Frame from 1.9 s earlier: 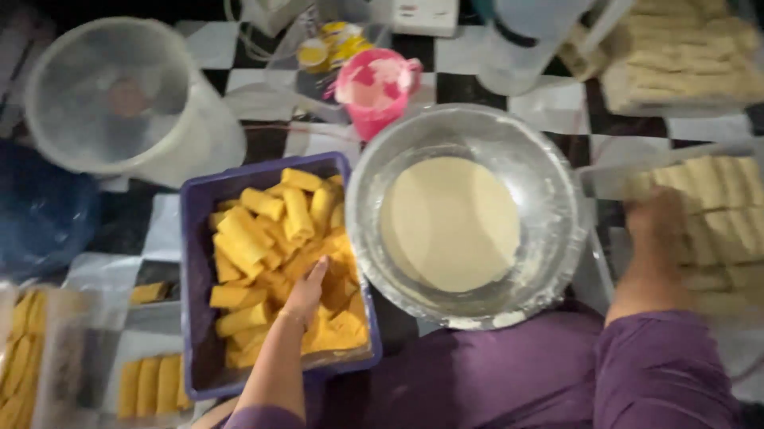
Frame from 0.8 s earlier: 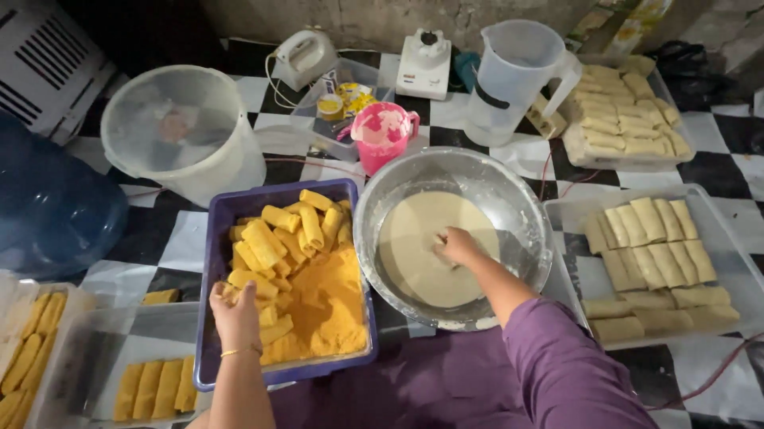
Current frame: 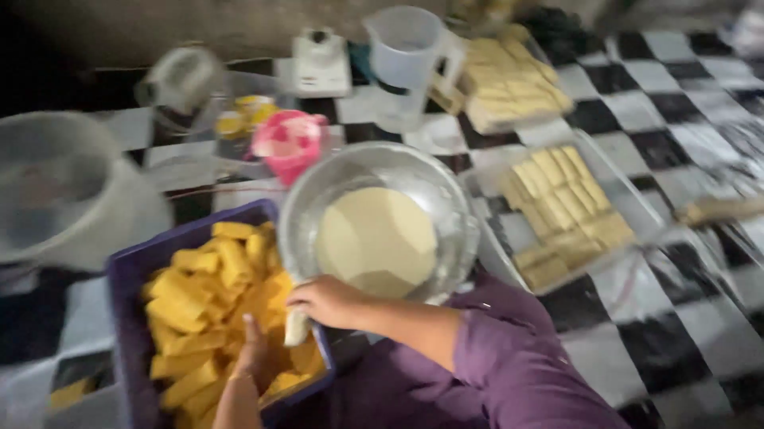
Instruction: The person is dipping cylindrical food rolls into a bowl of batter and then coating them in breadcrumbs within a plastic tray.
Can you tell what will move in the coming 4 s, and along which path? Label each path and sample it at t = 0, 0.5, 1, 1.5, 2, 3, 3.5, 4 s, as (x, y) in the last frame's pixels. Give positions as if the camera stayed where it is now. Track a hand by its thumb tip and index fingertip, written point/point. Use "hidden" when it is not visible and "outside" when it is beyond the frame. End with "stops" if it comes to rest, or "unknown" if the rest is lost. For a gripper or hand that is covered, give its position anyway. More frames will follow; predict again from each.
pale food roll: (296, 322) (268, 315) (240, 309) (212, 303) hidden hidden hidden hidden
left hand: (277, 347)/(273, 335) (276, 314)/(267, 312) (289, 335)/(279, 332) (237, 318)/(221, 309) (299, 336)/(286, 316) (264, 227)/(284, 204) unknown
right hand: (305, 307)/(294, 305) (515, 188)/(520, 185) (521, 215)/(533, 218) (386, 232)/(389, 222) (360, 215)/(356, 227) (370, 205)/(368, 198) (477, 191)/(475, 190) (537, 182)/(535, 181)

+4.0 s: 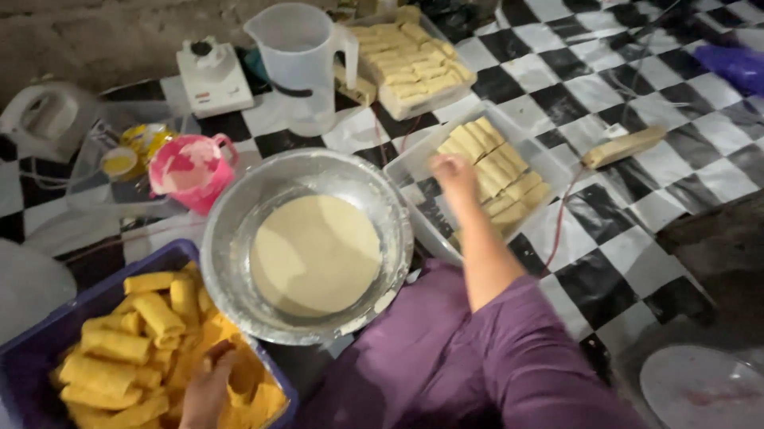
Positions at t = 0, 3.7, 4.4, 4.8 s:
empty clear plastic container: hidden (127, 309) (635, 86) (618, 141)
left hand: (229, 357)/(230, 349) (184, 428)/(204, 391) outside outside
right hand: (437, 166)/(436, 165) outside/(270, 426) (624, 162)/(629, 161) (639, 194)/(639, 186)

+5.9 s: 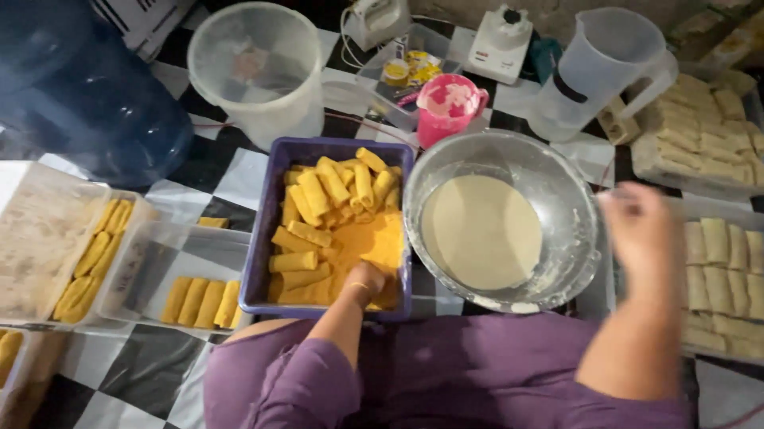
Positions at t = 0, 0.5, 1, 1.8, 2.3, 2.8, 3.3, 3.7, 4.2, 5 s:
breaded yellow roll: hidden (377, 256) (385, 256) (386, 250) (328, 219) (134, 277) (153, 286) (169, 293) stops
breaded yellow roll: hidden hidden hidden hidden hidden hidden hidden hidden (249, 211) (133, 277)
left hand: (387, 279)/(375, 279) (374, 271)/(373, 251) (380, 270)/(379, 247) (384, 264)/(384, 247) (332, 222)/(315, 206) (135, 290)/(127, 275) (172, 263)/(161, 255) (311, 238)/(308, 236) (255, 233)/(257, 217) (140, 292)/(131, 293)
right hand: (603, 199)/(625, 190) (521, 235)/(527, 228) (536, 234)/(545, 222) (531, 239)/(537, 230) (535, 237)/(540, 231) (533, 233)/(539, 223) (524, 234)/(530, 225) (514, 237)/(520, 230) (524, 235)/(528, 226) (515, 238)/(519, 228)

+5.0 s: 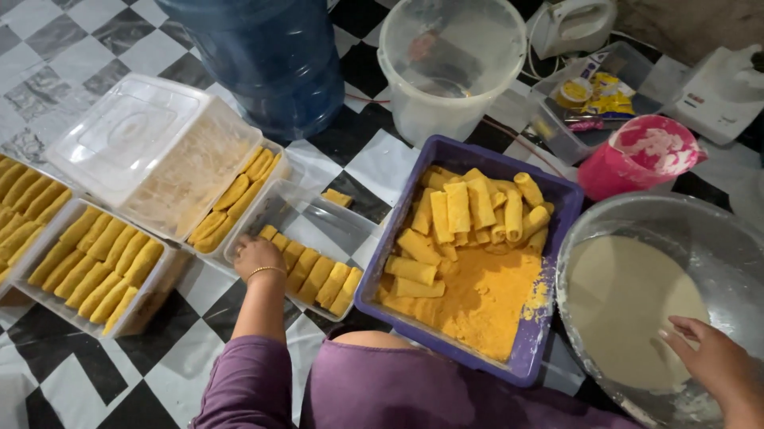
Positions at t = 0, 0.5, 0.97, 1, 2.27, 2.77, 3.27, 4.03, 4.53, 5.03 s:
small flat breaded roll piece: (337, 198) (337, 198) (337, 198) (337, 198) hidden hidden hidden (611, 392) outside outside
breaded yellow roll: (419, 247) (419, 240) (402, 253) (391, 246) hidden hidden hidden hidden hidden hidden
left hand: (263, 249)/(255, 246) (422, 269)/(428, 263) (400, 264)/(401, 235) (393, 254)/(393, 219) (350, 189)/(341, 190) unknown
right hand: (667, 337)/(675, 325) (667, 342)/(676, 329) (666, 339)/(672, 328) (668, 340)/(673, 328) (665, 347)/(674, 333) (666, 351)/(672, 338) (700, 338)/(710, 327) outside/(601, 402) outside outside

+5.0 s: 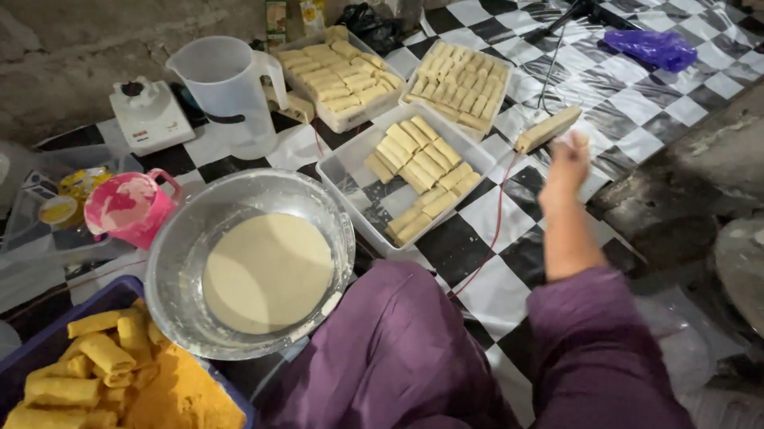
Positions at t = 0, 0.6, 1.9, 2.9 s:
small flat breaded roll piece: (484, 192) (557, 136) hidden hidden
left hand: (129, 373)/(124, 384) (100, 410)/(91, 411) outside outside
right hand: (559, 144)/(571, 134) (274, 189)/(278, 184) (264, 266)/(250, 260) (253, 275)/(250, 262)

